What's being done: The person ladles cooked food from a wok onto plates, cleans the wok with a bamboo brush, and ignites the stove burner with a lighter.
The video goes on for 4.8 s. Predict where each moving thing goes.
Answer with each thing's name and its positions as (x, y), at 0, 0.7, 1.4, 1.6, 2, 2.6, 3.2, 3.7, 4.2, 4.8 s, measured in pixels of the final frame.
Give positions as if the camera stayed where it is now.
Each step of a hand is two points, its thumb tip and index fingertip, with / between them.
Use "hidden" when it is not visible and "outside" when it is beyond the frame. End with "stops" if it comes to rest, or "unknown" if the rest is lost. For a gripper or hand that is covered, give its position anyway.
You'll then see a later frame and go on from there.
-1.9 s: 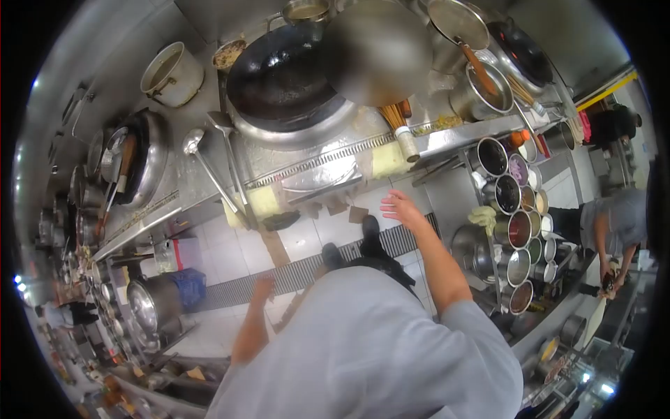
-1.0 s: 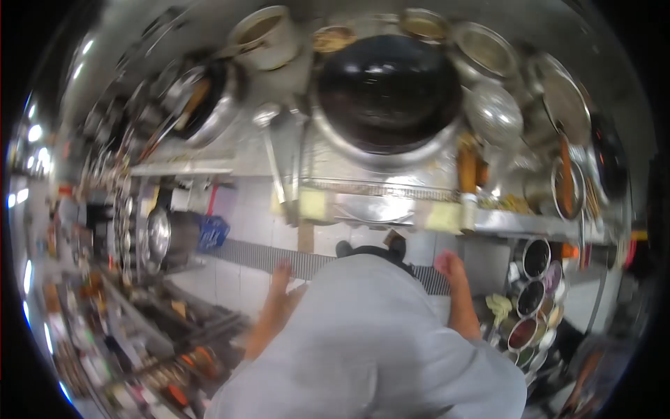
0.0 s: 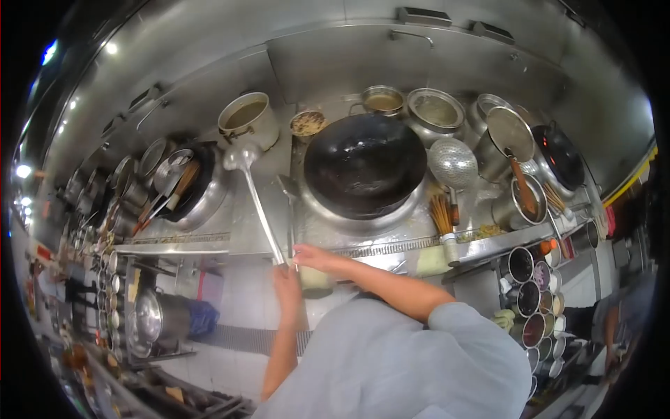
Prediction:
long steel ladle: (258, 204) (458, 130) (440, 95) (440, 126) (421, 125) (314, 128) (333, 101) (455, 114) (456, 135) (456, 170)
left hand: (292, 262)/(289, 261) (328, 268)/(327, 266) (335, 283)/(332, 280) (322, 304)/(320, 302) (305, 309)/(303, 307) (299, 333)/(297, 332) (291, 354)/(289, 352) (295, 304)/(294, 304) (373, 217)/(372, 205) (372, 229)/(371, 206)
right hand: (295, 256)/(295, 245) (456, 148)/(459, 147) (445, 116)/(446, 116) (456, 159)/(456, 150) (438, 151)/(440, 139) (343, 135)/(336, 124) (356, 120)/(356, 108) (452, 131)/(457, 131) (467, 139)/(461, 140) (460, 218)/(465, 205)

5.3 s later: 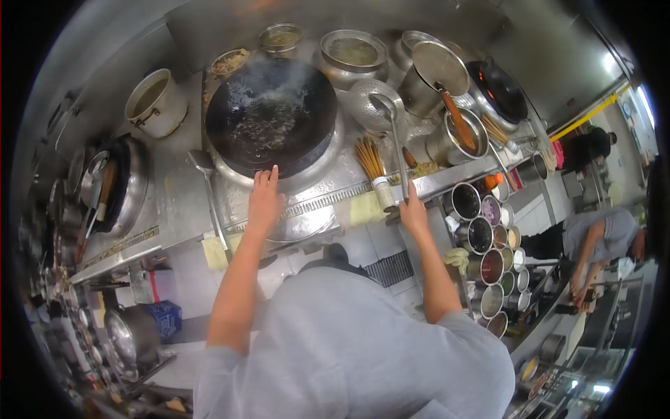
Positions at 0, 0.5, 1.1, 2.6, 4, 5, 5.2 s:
long steel ladle: (398, 147) (394, 162) (397, 172) stops
bamboo wok brush: (376, 173) (376, 173) (355, 118) (247, 134) (267, 90) (350, 88) (314, 118)
left hand: (280, 192)/(275, 165) (283, 194)/(279, 165) (241, 242)/(230, 224) (222, 323)/(214, 315) (207, 321)/(201, 312) (296, 179)/(296, 162) (294, 173)/(291, 171)
right hand: (404, 200)/(413, 178) (404, 201)/(410, 184) (358, 147)/(365, 124) (262, 134)/(263, 116) (264, 110)/(276, 90) (357, 111)/(368, 90) (332, 139)/(333, 111)

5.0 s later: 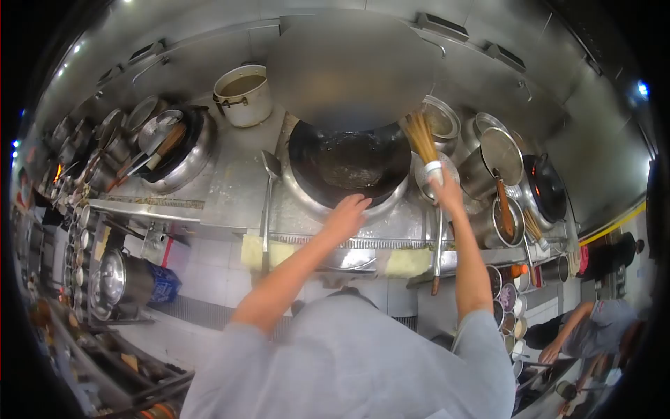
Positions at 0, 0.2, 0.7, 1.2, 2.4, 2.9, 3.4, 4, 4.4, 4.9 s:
bamboo wok brush: (427, 154) (390, 169) (380, 211) (391, 188) (419, 222) stops
large black wok: (350, 155) (349, 155) (352, 157) (370, 150) (350, 148) stops
metal tongs: hidden hidden hidden hidden hidden (489, 415) (480, 406) (453, 408) (424, 407) (514, 325)
left hand: (364, 214)/(368, 201) (362, 209)/(359, 207) (361, 195)/(350, 195) (401, 176)/(390, 175) (384, 322)/(399, 314) (422, 365)/(429, 360) (351, 379)/(355, 372) (370, 387)/(369, 379) (298, 399)/(299, 394) (270, 399)/(270, 393)
right hand: (430, 176)/(443, 161) (404, 192)/(412, 170) (400, 217)/(392, 202) (413, 201)/(416, 182) (371, 413)/(370, 413) outside (486, 406)/(485, 410) (461, 410)/(462, 411) (423, 407)/(430, 404) (495, 357)/(513, 337)

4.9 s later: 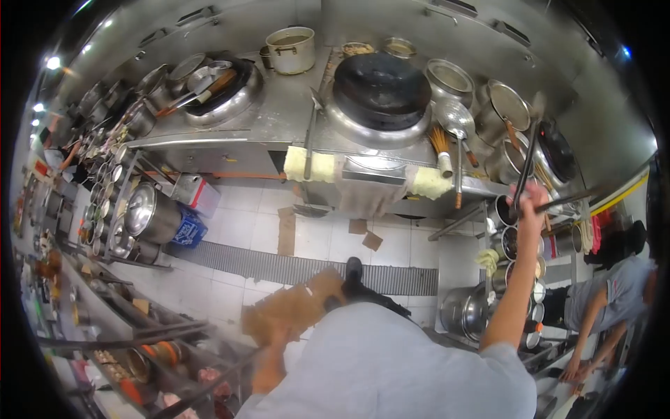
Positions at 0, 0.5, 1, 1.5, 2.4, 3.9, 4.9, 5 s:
large black wok: (382, 86) (382, 86) (390, 77) (358, 66) (360, 76) (407, 88) stops
metal tongs: (529, 168) (368, 108) (442, 101) (323, 100) (327, 89) (454, 66) hidden hidden
left hand: (290, 324)/(290, 318) (265, 313)/(264, 311) (265, 282)/(266, 279) (239, 250)/(239, 246) (238, 255)/(240, 254) (250, 242)/(251, 237) (246, 231)/(247, 229) (243, 221)/(244, 219)
right hand: (521, 195)/(531, 179) (365, 124)/(371, 128) (434, 117)/(444, 120) (329, 105)/(316, 118) (324, 102)/(321, 108) (453, 70)/(464, 76) (446, 95)/(461, 101) (452, 105)/(462, 104)

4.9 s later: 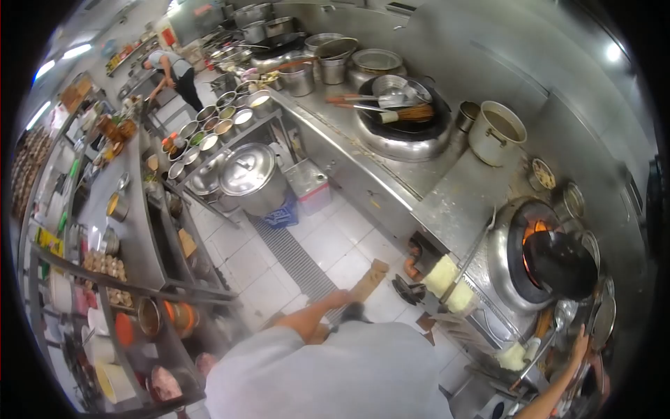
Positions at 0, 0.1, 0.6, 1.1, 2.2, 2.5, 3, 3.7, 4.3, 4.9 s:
metal tongs: hidden hidden (472, 280) (408, 277) (398, 306) (391, 323) (379, 352) (370, 353) (397, 369) (341, 344)
white paper towel: hidden hidden hidden hidden hidden hidden hidden outside (390, 391) (353, 359)
left hand: (350, 299)/(352, 295) (356, 294)/(358, 290) (466, 300)/(473, 303) (418, 278)/(411, 280) (388, 325)/(382, 320) (374, 338)/(371, 331) (369, 362)/(367, 355) (353, 366)/(352, 357) (385, 393)/(384, 380) (339, 369)/(340, 351)
right hand: (582, 324)/(585, 330) (578, 331)/(583, 331) (458, 318)/(487, 299) (485, 358)/(487, 358) outside outside outside outside (394, 385)/(399, 385) (343, 355)/(347, 351)

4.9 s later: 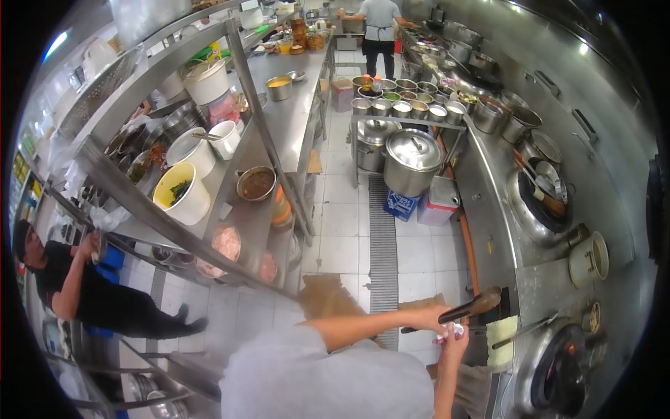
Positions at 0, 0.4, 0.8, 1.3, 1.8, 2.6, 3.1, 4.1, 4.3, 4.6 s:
metal tongs: (463, 311) (479, 326) (485, 336) (509, 337) (437, 329) (414, 313) (400, 308) (392, 304) (382, 304) (387, 295)
white paper towel: (452, 332) (462, 350) (465, 359) (513, 410) (511, 406) (506, 411) outside (500, 399) (502, 402) (506, 381)
left hand: (446, 331)/(453, 318) (461, 349)/(470, 327) (469, 352)/(468, 347) (496, 353)/(494, 349) (426, 343)/(427, 338) (404, 329)/(402, 322) (392, 323)/(390, 317) (381, 316)/(378, 312) (373, 319)/(370, 316) (381, 311)/(380, 310)
right hand: (448, 325)/(451, 324) (457, 348)/(462, 344) (466, 362)/(470, 359) (515, 414)/(514, 413) (514, 408)/(516, 409) (499, 418)/(510, 411) outside (498, 408)/(504, 403) (500, 405)/(507, 399) (505, 385)/(508, 385)

